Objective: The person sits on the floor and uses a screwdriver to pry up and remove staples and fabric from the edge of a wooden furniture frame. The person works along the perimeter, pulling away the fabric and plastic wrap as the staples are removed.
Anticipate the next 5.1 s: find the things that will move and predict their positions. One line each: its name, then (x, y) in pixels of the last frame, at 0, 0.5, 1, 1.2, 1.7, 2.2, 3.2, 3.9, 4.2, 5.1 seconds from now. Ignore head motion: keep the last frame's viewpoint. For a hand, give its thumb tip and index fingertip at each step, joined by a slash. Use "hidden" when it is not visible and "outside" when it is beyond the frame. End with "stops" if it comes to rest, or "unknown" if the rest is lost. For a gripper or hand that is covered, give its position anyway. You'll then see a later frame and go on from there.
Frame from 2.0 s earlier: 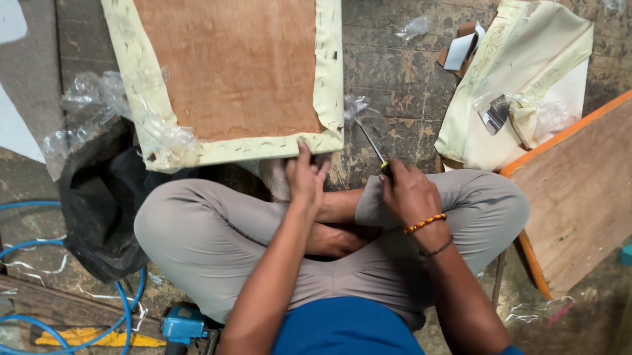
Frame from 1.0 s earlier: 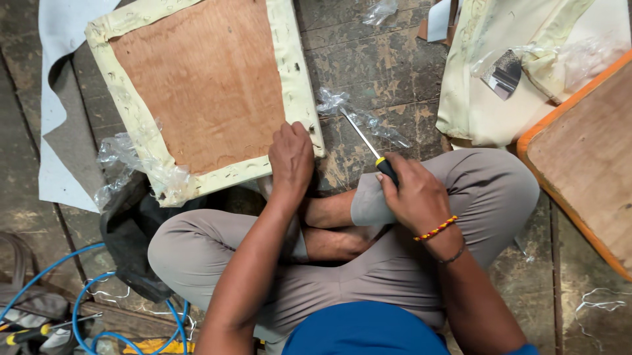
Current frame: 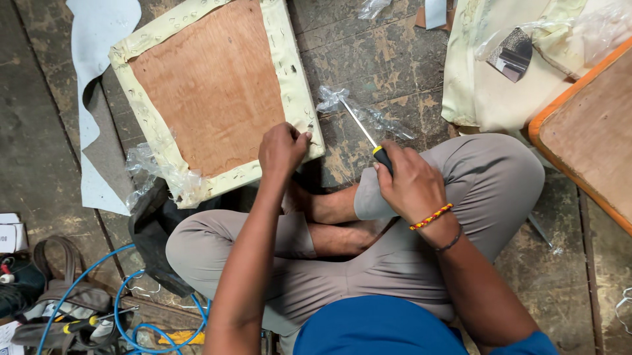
screwdriver with black and yellow handle: (373, 144) (374, 137) (367, 141) (364, 142) (336, 101) (343, 145) (341, 182) (334, 176) (360, 135) (354, 142)
left hand: (307, 134)/(294, 140) (305, 133)/(300, 140) (304, 136)/(300, 133) (304, 137)/(301, 134) (305, 132)/(301, 131) (307, 132)/(303, 131) (307, 127)/(304, 126) (307, 122)/(306, 120) (303, 128)/(303, 125) (298, 113)/(296, 116)
right hand: (379, 166)/(385, 144) (378, 161)/(385, 135) (374, 164)/(379, 138) (373, 167)/(378, 141) (326, 138)/(340, 129) (339, 168)/(350, 161) (341, 205)/(352, 187) (332, 193)/(335, 200) (350, 146)/(348, 158) (344, 155)/(346, 160)

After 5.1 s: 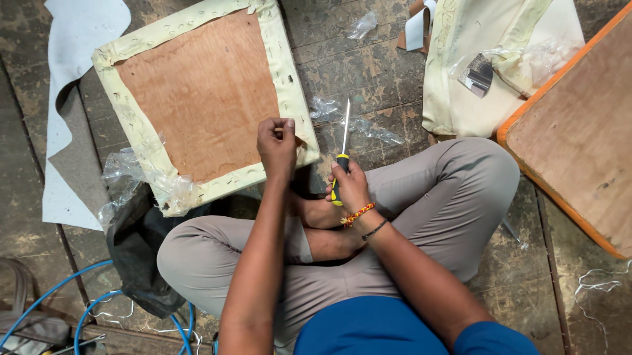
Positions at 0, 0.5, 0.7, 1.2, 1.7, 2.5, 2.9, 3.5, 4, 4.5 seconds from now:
screwdriver with black and yellow handle: (344, 151) (337, 153) (336, 153) (336, 152) (344, 176) (333, 127) (376, 80) (400, 100) (365, 177) (372, 173)
plywood seat panel with cream fabric edging: (204, 99) (204, 99) (204, 99) (204, 99) (204, 99) (210, 99) (221, 77) (241, 83) (243, 91) (249, 93)
left hand: (293, 121)/(291, 124) (301, 136)/(294, 138) (284, 126)/(282, 130) (300, 125)/(292, 110) (343, 121)/(339, 134) (138, 183)/(138, 195) (192, 182)/(198, 194) (270, 179)/(216, 181) (346, 153)/(345, 151) (318, 137)/(332, 132)
right hand: (334, 163)/(335, 168) (329, 166)/(330, 171) (328, 166)/(330, 171) (328, 165)/(328, 170) (335, 203)/(341, 194) (314, 151)/(326, 145) (349, 100)/(365, 95) (383, 121)/(386, 120) (372, 201)/(373, 174) (382, 194)/(379, 166)

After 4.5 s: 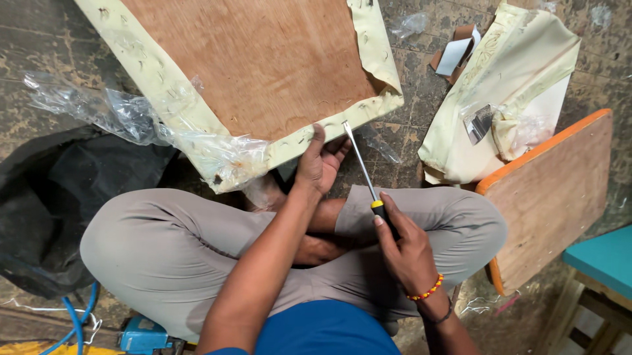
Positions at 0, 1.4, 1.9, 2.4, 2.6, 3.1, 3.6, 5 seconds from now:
screwdriver with black and yellow handle: (373, 195) (354, 194) (336, 190) (344, 196) (341, 196) (310, 164) (340, 203) (339, 194)
plywood seat panel with cream fabric edging: (252, 41) (256, 38) (257, 35) (258, 40) (258, 42) (268, 41) (272, 51) (271, 43)
left hand: (316, 126)/(328, 124) (299, 126)/(314, 118) (300, 119)/(318, 113) (289, 124)/(305, 115) (287, 124)/(305, 115) (292, 132)/(308, 127) (294, 133)/(312, 127) (294, 126)/(308, 116)
right hand: (377, 221)/(383, 191) (357, 215)/(358, 191) (340, 206)/(345, 182) (349, 220)/(349, 196) (347, 216)/(347, 193) (317, 189)/(318, 163) (346, 224)/(346, 202) (348, 216)/(343, 193)

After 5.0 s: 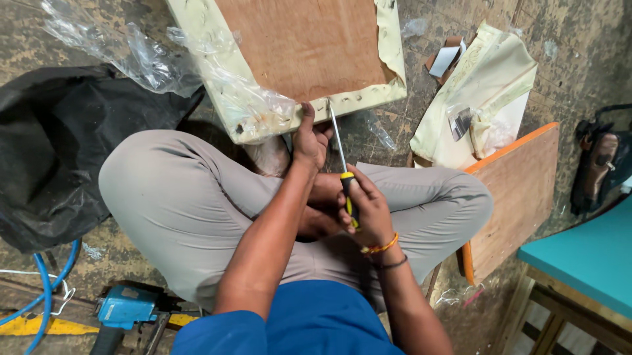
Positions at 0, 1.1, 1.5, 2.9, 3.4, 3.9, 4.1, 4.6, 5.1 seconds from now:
screwdriver with black and yellow handle: (345, 168) (350, 159) (333, 143) (345, 178) (330, 176) (346, 177) (347, 185) (340, 168) (333, 172)
left hand: (305, 101)/(316, 97) (307, 101)/(317, 99) (310, 97)/(322, 108) (301, 105)/(317, 103) (302, 103)/(316, 99) (316, 111)/(324, 118) (326, 140)/(314, 129) (240, 96)/(223, 76) (209, 57)/(204, 73)
right hand: (353, 187)/(348, 167) (353, 181)/(354, 158) (333, 164)/(331, 147) (349, 198)/(349, 175) (331, 196)/(337, 174) (351, 206)/(352, 178) (350, 211)/(354, 183) (348, 194)/(347, 167) (337, 201)/(339, 174)

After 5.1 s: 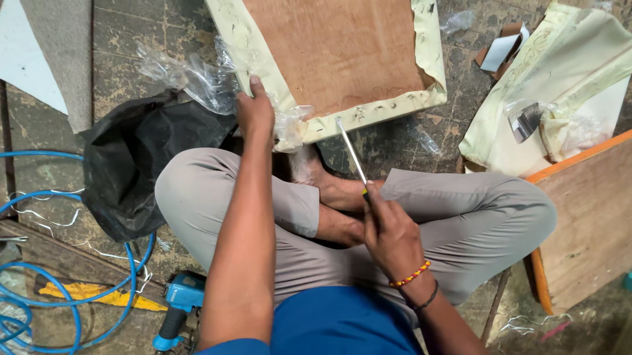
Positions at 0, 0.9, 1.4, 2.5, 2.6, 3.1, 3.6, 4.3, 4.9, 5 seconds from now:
screwdriver with black and yellow handle: (363, 180) (360, 178) (358, 166) (350, 181) (351, 181) (346, 175) (351, 184) (348, 182) (341, 178) (355, 173)
plywood seat panel with cream fabric edging: (328, 35) (311, 18) (315, 24) (313, 23) (314, 23) (313, 26) (310, 18) (315, 29) (306, 15) (307, 17)
left hand: (253, 79)/(252, 92) (258, 79)/(254, 101) (264, 81)/(259, 102) (264, 79)/(256, 98) (264, 80)/(256, 98) (267, 80)/(260, 97) (261, 76)/(253, 94) stops
right hand: (368, 210)/(368, 183) (362, 199)/(365, 174) (364, 192)/(364, 168) (357, 203)/(355, 183) (356, 203)/(355, 181) (349, 201)/(349, 178) (359, 202)/(356, 181) (350, 206)/(351, 183) (347, 193)/(344, 173) (368, 190)/(354, 175)

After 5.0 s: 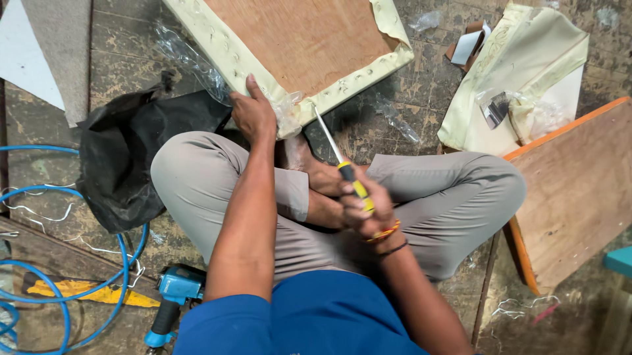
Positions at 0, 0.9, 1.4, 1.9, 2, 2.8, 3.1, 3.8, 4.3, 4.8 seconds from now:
screwdriver with black and yellow handle: (342, 160) (373, 90) (374, 72) (342, 90) (345, 89) (330, 87) (340, 84) (338, 79) (344, 73) (344, 82)
plywood seat panel with cream fabric edging: (291, 20) (279, 15) (258, 24) (267, 18) (268, 17) (265, 20) (262, 17) (272, 12) (276, 6) (294, 13)
crumpled clear plastic wrap: (209, 79) (209, 79) (209, 79) (317, 113) (322, 112) (278, 122) (289, 129) (275, 123) (210, 127) (333, 29)
left hand: (250, 73)/(245, 94) (252, 102)/(257, 112) (298, 127)/(287, 135) (318, 128)/(313, 115) (323, 120)/(318, 106) (274, 112)/(274, 118) (305, 131)/(288, 124) (290, 130)/(291, 129) (234, 117)/(211, 97) outside
right hand: (354, 175)/(341, 162) (347, 101)/(359, 100) (351, 90)/(365, 88) (328, 123)/(339, 106) (331, 119)/(342, 105) (306, 109)/(324, 101) (313, 100)/(333, 91) (313, 93)/(334, 87) (318, 84)/(340, 78) (321, 85)/(343, 85)

